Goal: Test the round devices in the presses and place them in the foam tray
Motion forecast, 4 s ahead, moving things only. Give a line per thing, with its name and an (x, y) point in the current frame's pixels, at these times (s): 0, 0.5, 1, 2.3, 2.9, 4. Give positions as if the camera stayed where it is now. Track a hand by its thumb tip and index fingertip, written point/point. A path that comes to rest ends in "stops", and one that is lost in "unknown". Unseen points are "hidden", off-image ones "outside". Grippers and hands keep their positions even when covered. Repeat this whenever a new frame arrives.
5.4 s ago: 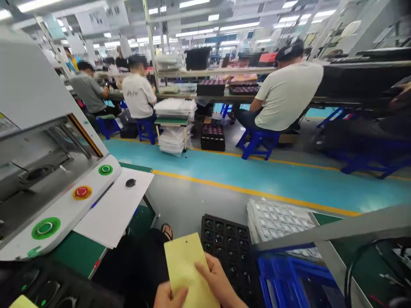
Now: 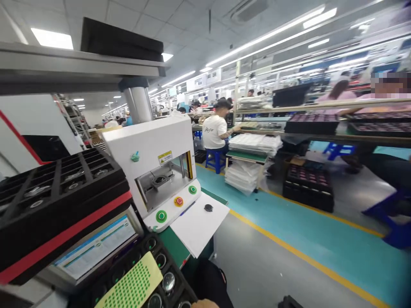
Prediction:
yellow sheet of green dot stickers: (130, 285) (130, 285) (136, 293) (137, 276) (193, 225) (196, 216)
black foam tray of green-dotted round devices: (151, 281) (151, 281) (151, 281) (151, 281) outside outside

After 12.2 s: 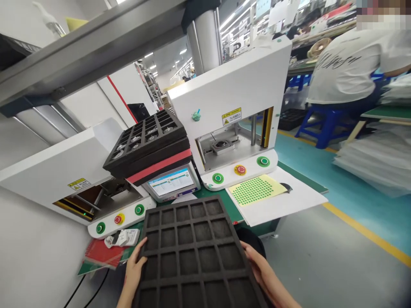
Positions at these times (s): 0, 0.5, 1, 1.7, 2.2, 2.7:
yellow sheet of green dot stickers: (256, 189) (256, 189) (256, 189) (244, 189) (241, 192) (241, 192)
empty black foam tray: (194, 257) (190, 243) (190, 240) (190, 232) (185, 230) (175, 226)
round black device: (286, 187) (286, 187) (286, 187) (282, 185) (278, 183) (215, 217)
left hand: (146, 254)/(147, 240) (151, 239)/(150, 233) (154, 239)/(152, 230) (151, 238)/(150, 232) unknown
right hand: (243, 245)/(230, 242) (222, 228)/(223, 226) (233, 217)/(235, 219) (260, 183)/(264, 180) (268, 174)/(271, 172) (220, 215)/(207, 204)

